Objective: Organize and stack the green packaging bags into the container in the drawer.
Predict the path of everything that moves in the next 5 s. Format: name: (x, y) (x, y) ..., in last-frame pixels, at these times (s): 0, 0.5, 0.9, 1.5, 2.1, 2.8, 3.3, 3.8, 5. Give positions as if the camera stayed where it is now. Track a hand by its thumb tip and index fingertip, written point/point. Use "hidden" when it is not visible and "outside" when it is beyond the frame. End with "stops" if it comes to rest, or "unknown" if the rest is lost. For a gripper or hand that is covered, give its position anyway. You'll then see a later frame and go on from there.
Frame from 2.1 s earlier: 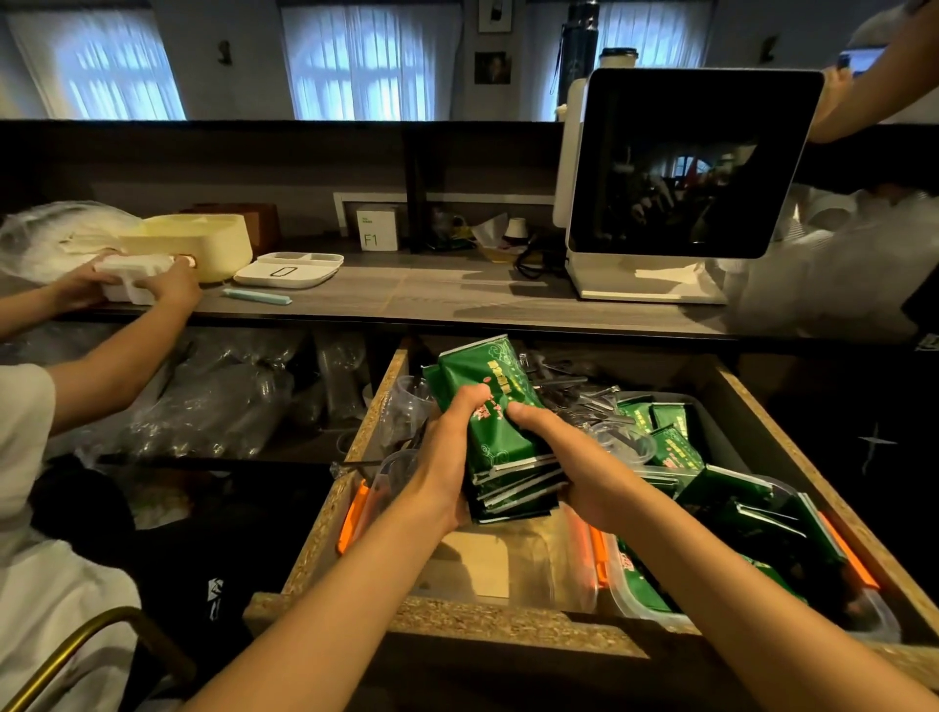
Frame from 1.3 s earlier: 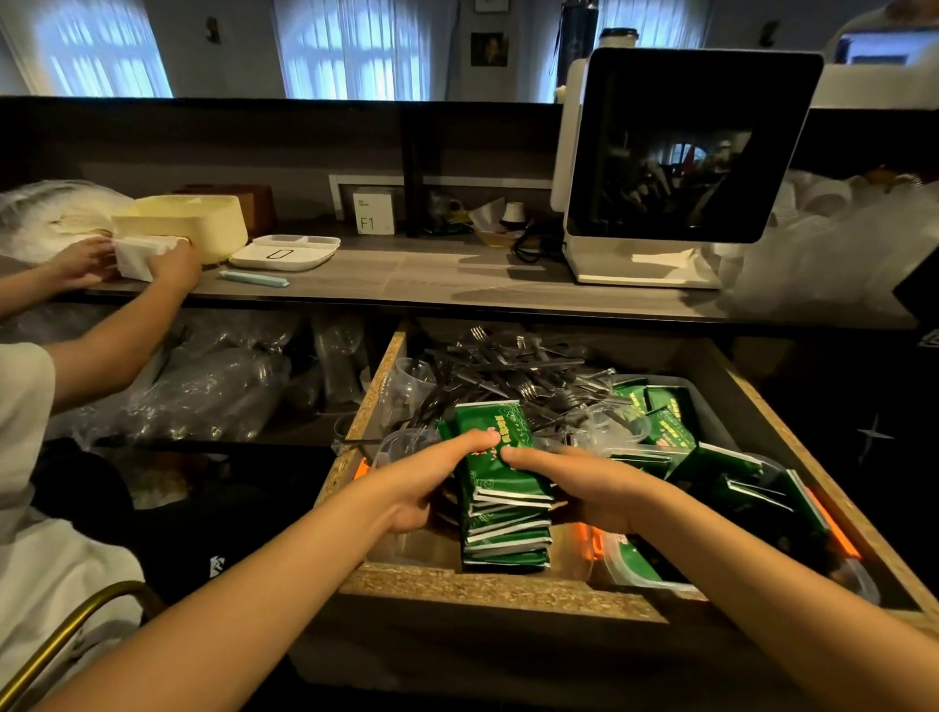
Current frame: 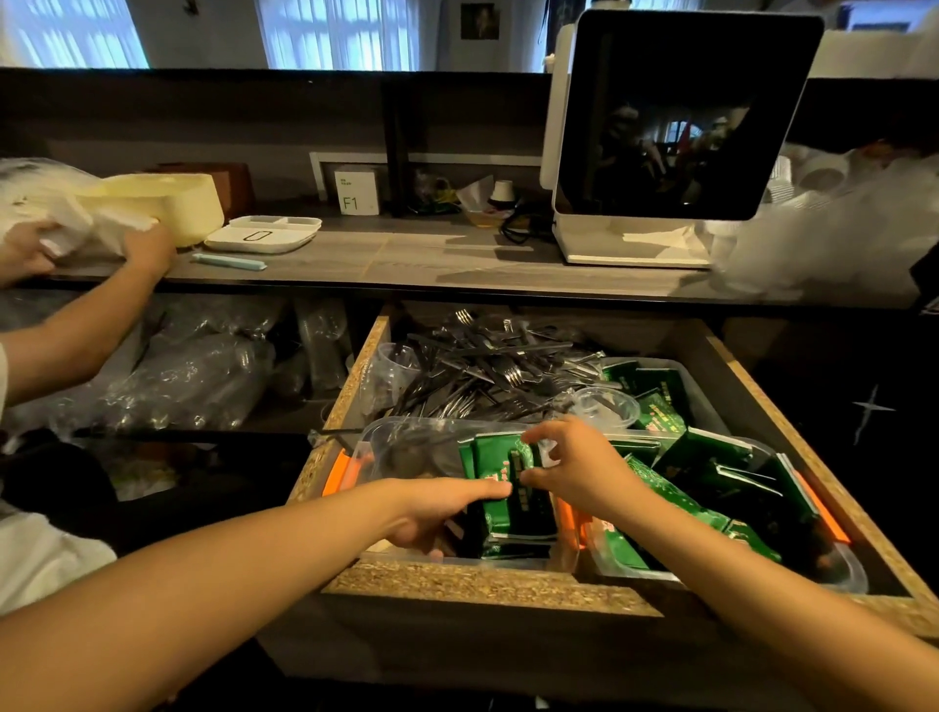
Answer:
stack of green packets: (509, 492) (520, 500) (536, 518) stops
stack of green packets: hidden hidden hidden hidden (674, 513) (663, 528) (689, 479) (663, 397) (645, 394)
green packet: hidden hidden hidden hidden hidden hidden (646, 529) (646, 529) (686, 369)
left hand: (508, 483)/(492, 516) (496, 444)/(503, 512) (513, 443)/(491, 490) (509, 424)/(495, 470) (626, 350)/(642, 359) (617, 373)/(645, 396) (605, 354)/(636, 370) (637, 402)/(643, 406) (614, 346)/(656, 370)
right hand: (515, 473)/(519, 428) (521, 413)/(510, 436) (533, 405)/(517, 435) (571, 385)/(538, 416) (739, 334)/(686, 356) (634, 528)/(648, 518) (652, 460)/(645, 444) (684, 397)/(676, 408) (672, 347)/(669, 331)

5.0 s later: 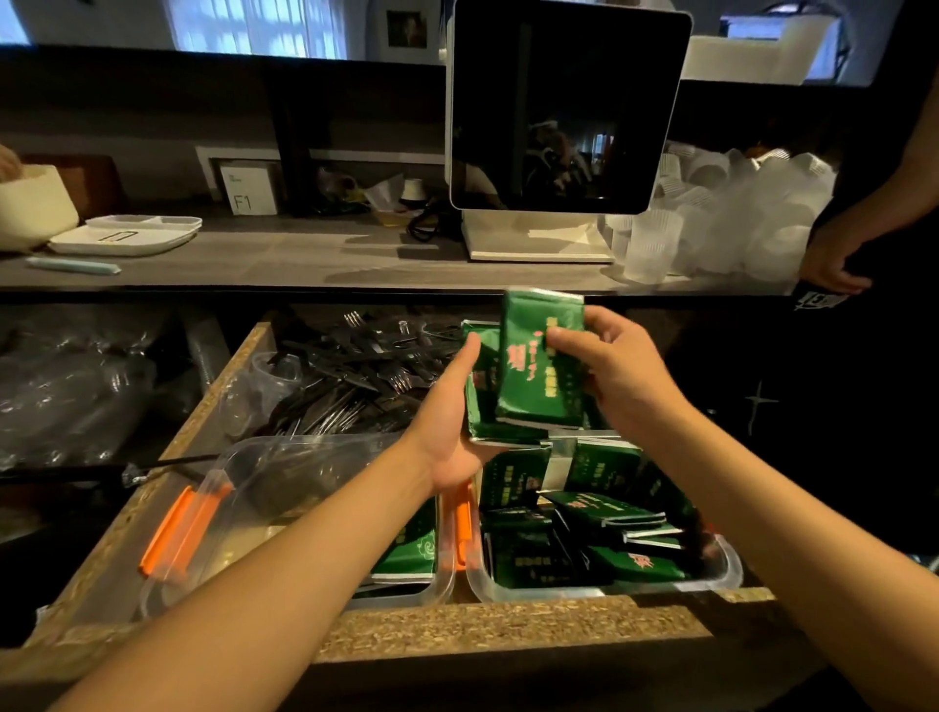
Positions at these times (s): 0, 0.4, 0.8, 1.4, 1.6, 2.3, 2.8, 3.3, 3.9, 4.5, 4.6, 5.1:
stack of green packets: (499, 389) (518, 394) (495, 377) (466, 369) (467, 370) (512, 395) (539, 421) (527, 400) (457, 374) (446, 367) (460, 372) (506, 405)
green packet: (540, 358) (518, 391) hidden hidden hidden hidden hidden hidden hidden hidden hidden hidden
green packet: (514, 479) (514, 479) (514, 479) (512, 484) (510, 481) (607, 378) (555, 419) hidden hidden hidden hidden hidden
small bunch of green packets: hidden hidden hidden hidden hidden hidden hidden (530, 557) (528, 554) (563, 417) (585, 398) (558, 400)
left hand: (486, 340)/(537, 364) (525, 392)/(544, 388) (497, 368)/(527, 366) (470, 343)/(503, 346) (471, 347)/(511, 355) (524, 357)/(529, 378) (561, 426)/(570, 424) (540, 395)/(566, 396) (467, 347)/(502, 355) (454, 342)/(492, 354) (470, 346)/(506, 361) (550, 374)/(530, 396)
right hand: (545, 338)/(543, 321) (537, 356)/(550, 321) (558, 353)/(557, 343) (520, 466)/(514, 442) (523, 459)/(522, 448) (608, 336)/(595, 342) (567, 364)/(557, 350) (578, 350)/(556, 347) (508, 574)/(493, 538) (580, 364)/(563, 347) (609, 356)/(588, 337) (566, 365)/(561, 341)

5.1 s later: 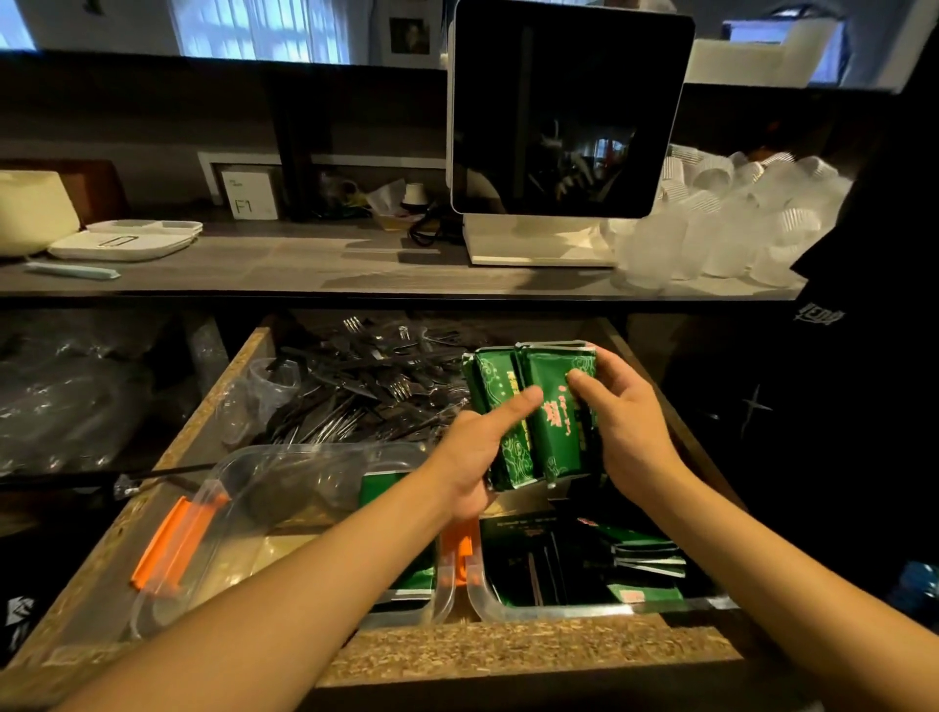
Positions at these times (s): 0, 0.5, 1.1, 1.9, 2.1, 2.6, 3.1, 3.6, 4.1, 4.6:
stack of green packets: (506, 415) (513, 406) (556, 391) (482, 372) (468, 375) (474, 378) (514, 407) (534, 398) (523, 396) (518, 399)
small bunch of green packets: (560, 410) (573, 394) (563, 388) hidden hidden hidden hidden hidden hidden hidden
green packet: hidden hidden hidden hidden (597, 510) (577, 444) (551, 382) (542, 393) hidden hidden
left hand: (552, 383)/(532, 404) (527, 352)/(483, 387) (548, 377)/(539, 374) (477, 344)/(467, 373) (469, 334)/(449, 363) (480, 353)/(460, 370) (510, 358)/(458, 366) (540, 378)/(479, 360) (509, 383)/(505, 363) (510, 373)/(496, 385)
right hand: (568, 373)/(563, 348) (587, 348)/(588, 353) (564, 365)/(556, 347) (553, 412)/(560, 449) (556, 524)/(582, 517) (570, 424)/(560, 420) (570, 378)/(566, 349) (556, 388)/(538, 369) (537, 393)/(556, 336) (596, 397)/(577, 402)

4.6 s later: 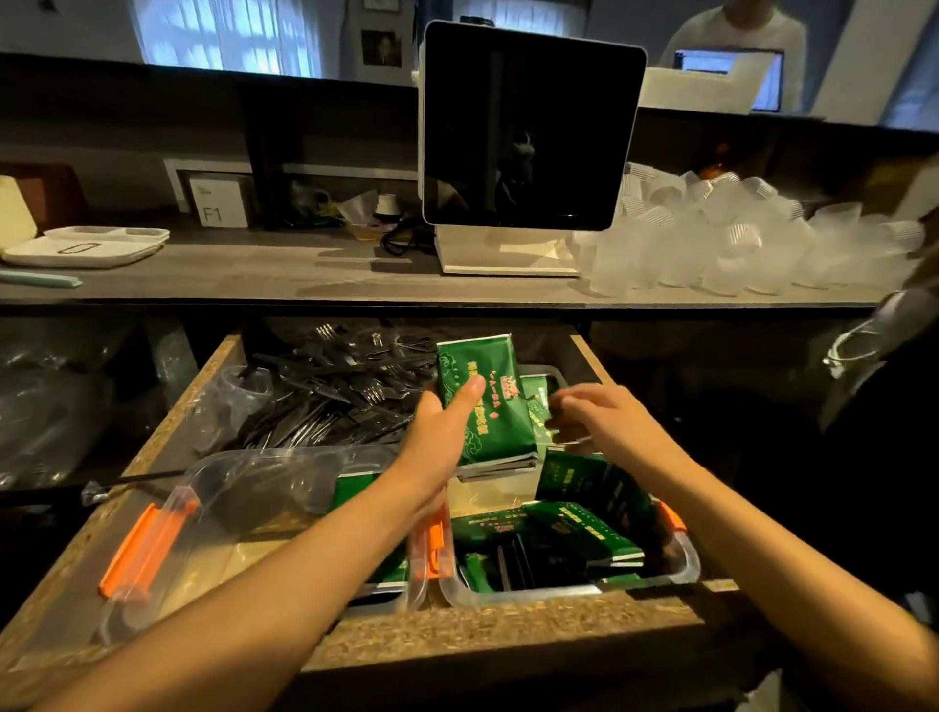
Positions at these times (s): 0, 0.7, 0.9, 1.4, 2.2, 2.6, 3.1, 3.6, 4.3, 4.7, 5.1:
stack of green packets: (487, 401) (489, 413) (489, 412) (489, 409) (492, 434) (469, 408) (475, 415) (477, 419) (500, 431) (523, 436) (519, 432)
green packet: (584, 531) (585, 469) (596, 370) (519, 398) (493, 434) hidden hidden hidden hidden hidden hidden
small bunch of green packets: hidden hidden (580, 561) (580, 561) (580, 561) (571, 557) (557, 533) (609, 402) (545, 421) (537, 428) hidden
left hand: (479, 375)/(466, 388) (484, 376)/(460, 391) (484, 371)/(436, 380) (479, 370)/(415, 377) (512, 399)/(504, 428) (484, 370)/(454, 393) (478, 376)/(454, 395) (486, 380)/(462, 404) (527, 394)/(485, 403) (539, 405)/(512, 419) (531, 412)/(521, 430)
right hand: (560, 398)/(543, 403) (590, 438)/(588, 456) (618, 376)/(606, 371) (531, 410)/(527, 377) (497, 441)/(517, 387) (532, 523)/(547, 528) (528, 507)/(538, 497) (616, 395)/(598, 393) (556, 385)/(544, 389) (554, 389)/(557, 377) (530, 389)/(523, 397)

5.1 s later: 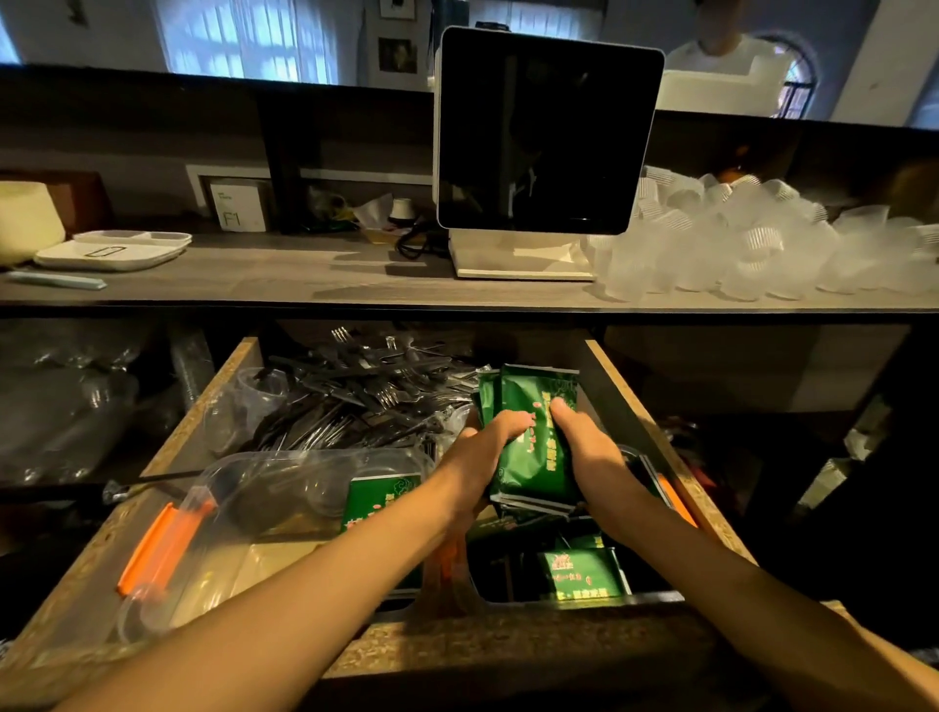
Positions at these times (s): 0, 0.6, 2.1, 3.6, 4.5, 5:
stack of green packets: (533, 437) (483, 395) (526, 426) (311, 384) (324, 433) (232, 474)
left hand: (546, 416)/(535, 435) (504, 391)/(506, 392) (539, 423)/(525, 396) (301, 350)/(315, 376) (314, 372)/(333, 400) (215, 440)/(231, 458)
right hand: (544, 394)/(537, 401) (544, 479)/(540, 498) (547, 390)/(539, 370) (339, 388)/(350, 393) (356, 380)/(344, 401) (255, 421)/(278, 455)

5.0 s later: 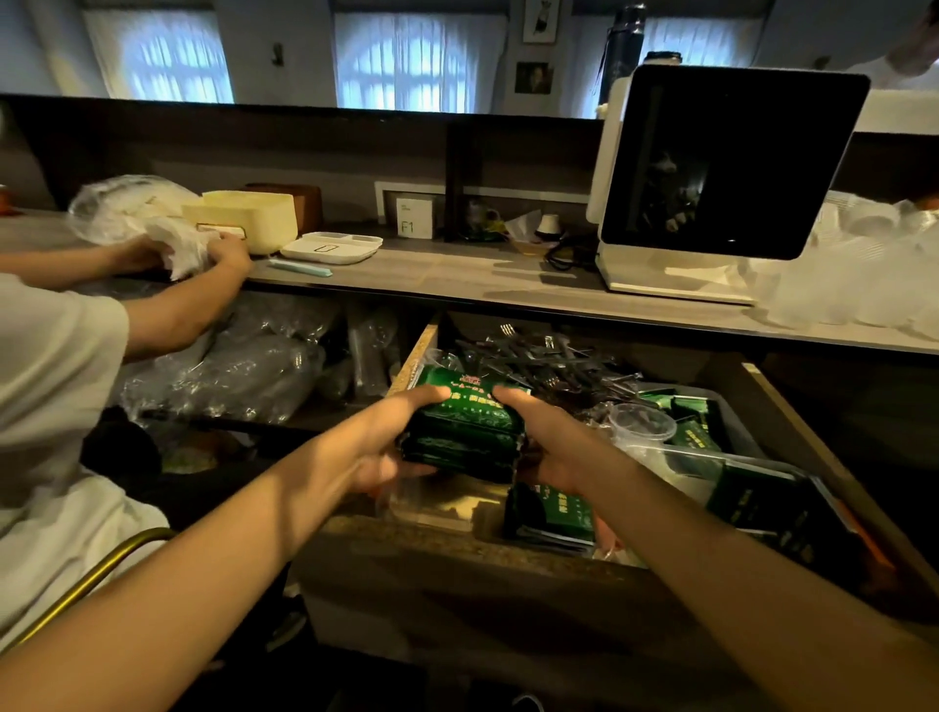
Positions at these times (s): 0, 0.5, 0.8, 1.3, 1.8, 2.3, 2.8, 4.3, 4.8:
stack of green packets: (464, 421) (472, 444) (479, 447) (477, 455) (474, 461) (478, 475) (468, 471) stops
small bunch of green packets: hidden hidden hidden hidden hidden hidden hidden (646, 526) (696, 408)
left hand: (451, 395)/(451, 412) (463, 417)/(463, 438) (468, 426)/(463, 447) (457, 435)/(451, 447) (457, 438)/(442, 444) (465, 426)/(455, 464) (484, 398)/(498, 430) (667, 383)/(695, 412) (704, 398)/(697, 403)
right hand: (481, 385)/(482, 417) (494, 406)/(515, 447) (505, 422)/(527, 425) (494, 450)/(495, 436) (494, 479)/(492, 453) (485, 488)/(485, 457) (524, 412)/(527, 442) (671, 545)/(663, 525) (703, 407)/(684, 390)

